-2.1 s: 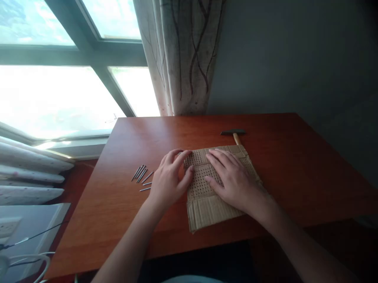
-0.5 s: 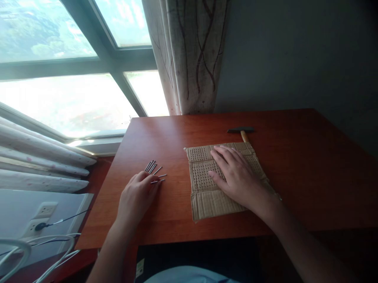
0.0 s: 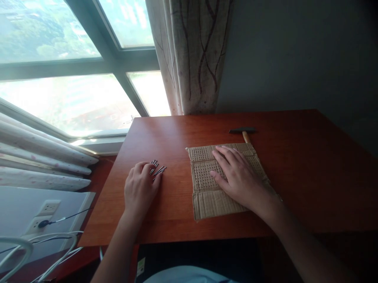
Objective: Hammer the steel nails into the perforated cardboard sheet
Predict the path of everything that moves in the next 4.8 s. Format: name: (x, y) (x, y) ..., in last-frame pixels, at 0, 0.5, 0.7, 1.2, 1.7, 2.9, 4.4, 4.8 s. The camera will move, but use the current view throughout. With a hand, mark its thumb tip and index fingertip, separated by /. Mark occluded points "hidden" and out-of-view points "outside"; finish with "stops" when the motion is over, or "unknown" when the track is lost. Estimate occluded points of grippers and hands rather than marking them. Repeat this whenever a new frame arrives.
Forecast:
bunch of steel nails: (157, 168) (157, 169) (158, 168) (160, 165) (164, 161) stops
single steel nail: hidden hidden hidden hidden hidden hidden (167, 165) (177, 155)
left hand: (159, 173)/(155, 169) (159, 170)/(158, 168) (159, 170)/(159, 168) (163, 165)/(163, 164) (167, 169)/(162, 158) (173, 173)/(166, 160) (164, 166)/(163, 168) (164, 172)/(165, 175)

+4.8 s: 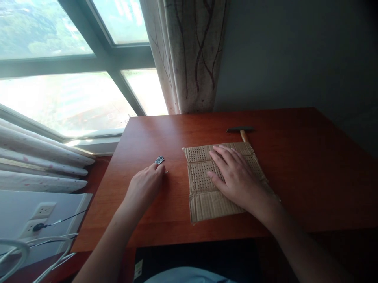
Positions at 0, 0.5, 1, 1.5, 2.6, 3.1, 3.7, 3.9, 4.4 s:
wooden-handled hammer: (245, 139) (245, 139) (245, 139) (245, 139) (248, 140) (281, 133) (238, 147) (238, 145) (235, 149)
single steel nail: (174, 156) (192, 138) (201, 140) (202, 140) (203, 142) (203, 141) (202, 143) stops
left hand: (161, 173)/(162, 176) (194, 144)/(192, 143) (201, 142)/(202, 143) (201, 143)/(202, 144) stops
right hand: (210, 172)/(209, 153) (210, 172)/(209, 153) (210, 172)/(210, 152) (211, 171)/(210, 152) (257, 154)/(251, 149) (274, 144)/(269, 136) (247, 159)/(259, 176) (246, 159)/(253, 173) (245, 161)/(250, 172)

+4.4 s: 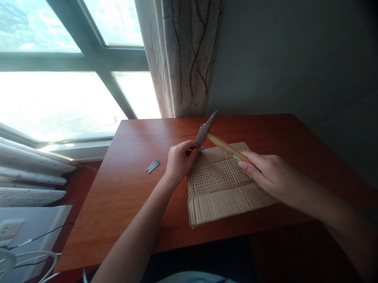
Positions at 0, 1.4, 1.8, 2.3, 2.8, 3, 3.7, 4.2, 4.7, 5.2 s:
wooden-handled hammer: (231, 152) (250, 139) (245, 142) (250, 138) (253, 139) (246, 147) (247, 141) (261, 131) (232, 146) (229, 148)
right hand: (240, 162)/(245, 173) (244, 148)/(249, 152) (240, 149)/(244, 153) (249, 149)/(254, 158) (248, 148)/(255, 153) (241, 154)/(247, 158) (239, 151)/(245, 155) (255, 142)/(258, 149) (234, 156)/(250, 168) (234, 158)/(253, 170)

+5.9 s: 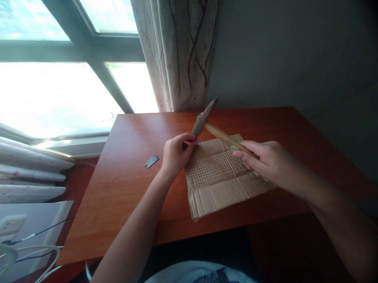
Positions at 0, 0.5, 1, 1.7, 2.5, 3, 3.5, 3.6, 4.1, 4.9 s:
perforated cardboard sheet: (224, 172) (224, 172) (224, 170) (224, 171) (215, 168) (213, 167) stops
wooden-handled hammer: (229, 142) (236, 140) (231, 132) (255, 137) (250, 138) stops
single steel nail: (196, 140) (197, 138) (195, 139) (196, 143) (175, 128) (179, 130) (193, 139) (195, 142) (190, 143) (178, 136)
left hand: (194, 143)/(196, 142) (195, 144)/(197, 141) (194, 146)/(195, 144) (194, 144)/(197, 145) (182, 134)/(180, 135) (184, 136)/(182, 137) (188, 142)/(190, 141) (193, 148)/(195, 148) (190, 148)/(191, 147) (181, 141)/(180, 139)
right hand: (233, 154)/(250, 165) (238, 153)/(256, 166) (230, 145)/(238, 148) (242, 152)/(252, 153) (237, 150)/(245, 154) stops

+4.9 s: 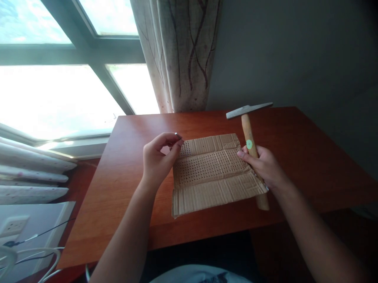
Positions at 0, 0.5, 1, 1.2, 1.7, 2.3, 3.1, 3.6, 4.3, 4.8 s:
perforated cardboard sheet: (213, 167) (221, 162) (212, 166) stops
wooden-handled hammer: (250, 141) (259, 140) (245, 139) (244, 139) (243, 139) (243, 139) (243, 139) (250, 137) (225, 147) (232, 145)
single steel nail: (178, 138) (171, 135) (186, 144) (188, 145) (189, 144) (189, 144) (190, 144) stops
left hand: (182, 143)/(180, 142) (178, 140)/(174, 139) (186, 149)/(185, 147) (187, 150)/(188, 148) (187, 150)/(188, 147) (187, 150)/(188, 148) (188, 150)/(188, 148) (188, 151)/(189, 149) (187, 151)/(190, 147) (187, 152)/(190, 139)
right hand: (237, 153)/(246, 156) (245, 150)/(253, 153) (233, 151)/(241, 154) (233, 151)/(240, 153) (232, 152)/(240, 154) (232, 152)/(239, 154) (232, 151)/(240, 155) (244, 143)/(243, 151) (233, 158)/(244, 167) (236, 156)/(248, 166)

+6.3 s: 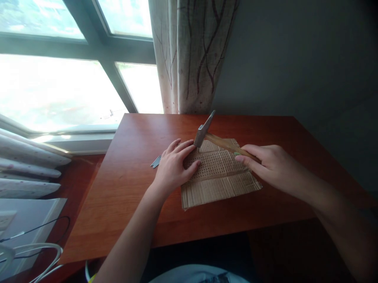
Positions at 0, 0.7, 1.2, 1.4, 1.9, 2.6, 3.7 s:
wooden-handled hammer: (230, 148) (230, 151) (256, 145) (275, 144) (248, 145) (252, 143) (277, 138)
left hand: (198, 161)/(196, 146) (198, 162)/(199, 147) (197, 160)/(197, 144) (185, 147)/(177, 132) (191, 147)/(193, 148) (196, 156)/(195, 154) (174, 142)/(170, 136)
right hand: (237, 157)/(251, 168) (234, 160)/(245, 170) (252, 155)/(256, 163) (260, 150)/(265, 162) (240, 150)/(246, 159) (240, 148)/(243, 153) (267, 141)/(262, 152)

